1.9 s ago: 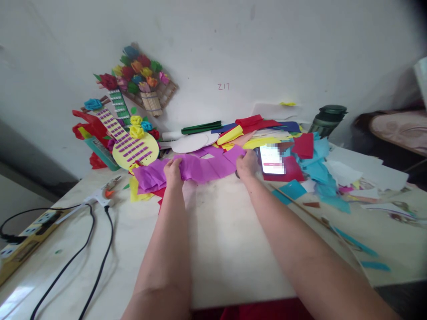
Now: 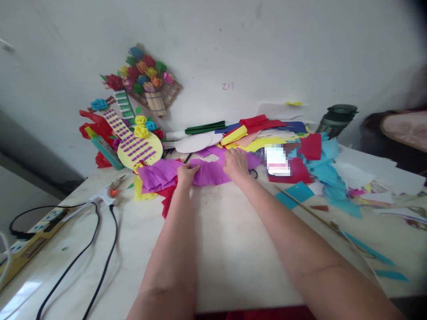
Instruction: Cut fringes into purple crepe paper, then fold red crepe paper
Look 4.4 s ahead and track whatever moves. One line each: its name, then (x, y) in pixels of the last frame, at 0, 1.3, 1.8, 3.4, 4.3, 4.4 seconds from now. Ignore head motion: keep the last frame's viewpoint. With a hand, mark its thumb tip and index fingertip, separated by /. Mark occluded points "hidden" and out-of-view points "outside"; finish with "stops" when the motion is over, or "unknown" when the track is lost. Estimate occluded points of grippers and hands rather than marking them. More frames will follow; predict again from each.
right hand: (226, 161)/(224, 158) (222, 170)/(219, 170) (220, 172)/(219, 173) (222, 169)/(220, 172) stops

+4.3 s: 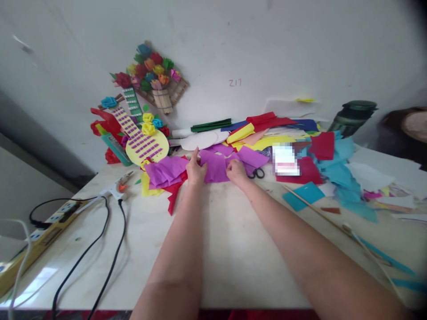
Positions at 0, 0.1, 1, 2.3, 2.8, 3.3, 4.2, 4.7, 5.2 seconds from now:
purple crepe paper strip: (220, 168) (220, 168) (220, 168) (226, 163) (229, 165) (228, 165) (229, 164) stops
left hand: (205, 165)/(197, 147) (206, 165)/(199, 147) (203, 172)/(204, 163) (202, 167)/(200, 164) (202, 168)/(194, 155) (204, 169)/(201, 169) unknown
right hand: (230, 169)/(227, 170) (230, 169)/(227, 170) (230, 168)/(227, 170) (213, 178)/(213, 167) (208, 181)/(205, 169) (206, 183)/(205, 172) (206, 184)/(207, 170) (210, 175)/(210, 168) (213, 171)/(213, 165)

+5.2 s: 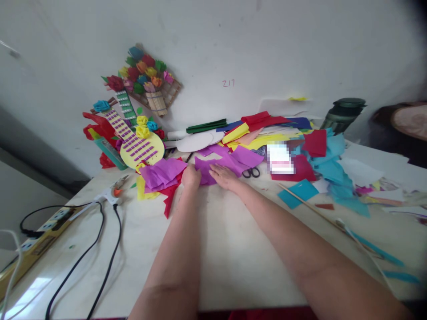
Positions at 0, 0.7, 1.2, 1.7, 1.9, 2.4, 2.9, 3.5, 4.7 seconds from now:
left hand: (200, 170)/(197, 169) (200, 171)/(197, 170) (198, 170)/(195, 170) (207, 170)/(198, 171) (209, 171)/(200, 174) (207, 171)/(202, 170) (210, 169)/(203, 171) (212, 169)/(206, 170) unknown
right hand: (209, 172)/(209, 166) (204, 177)/(204, 166) (207, 178)/(208, 169) (206, 179)/(207, 169) (206, 179)/(208, 169) (207, 180)/(210, 168) (207, 179)/(210, 167) (206, 183)/(211, 167) (216, 175)/(215, 166)

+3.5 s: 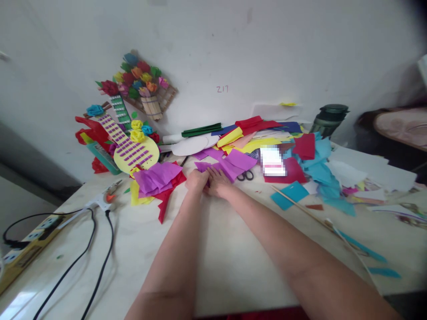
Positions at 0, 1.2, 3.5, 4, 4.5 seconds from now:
right hand: (201, 187)/(206, 171) (211, 178)/(210, 170) (213, 180)/(213, 166) (218, 172)/(209, 162) (215, 173)/(211, 161)

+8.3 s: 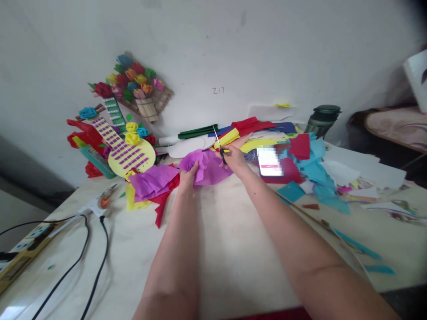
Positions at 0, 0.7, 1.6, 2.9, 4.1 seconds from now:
black-handled scissors: (221, 149) (208, 141) (218, 171) (227, 174) (219, 184)
left hand: (199, 161)/(197, 160) (201, 164)/(200, 159) (194, 160)/(192, 160) (202, 163)/(198, 162) (186, 161)/(183, 163)
right hand: (214, 151)/(218, 148) (205, 149)/(205, 142) (213, 163)/(216, 166) (219, 177)/(226, 170) (216, 185)/(216, 189)

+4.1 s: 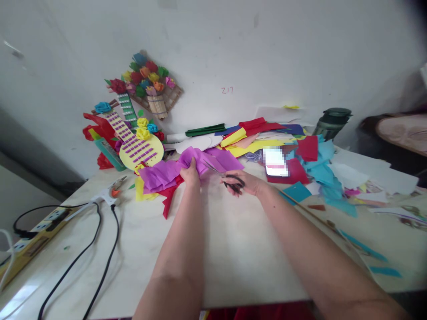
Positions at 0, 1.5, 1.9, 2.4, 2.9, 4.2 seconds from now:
right hand: (223, 181)/(223, 185) (215, 175)/(215, 183) stops

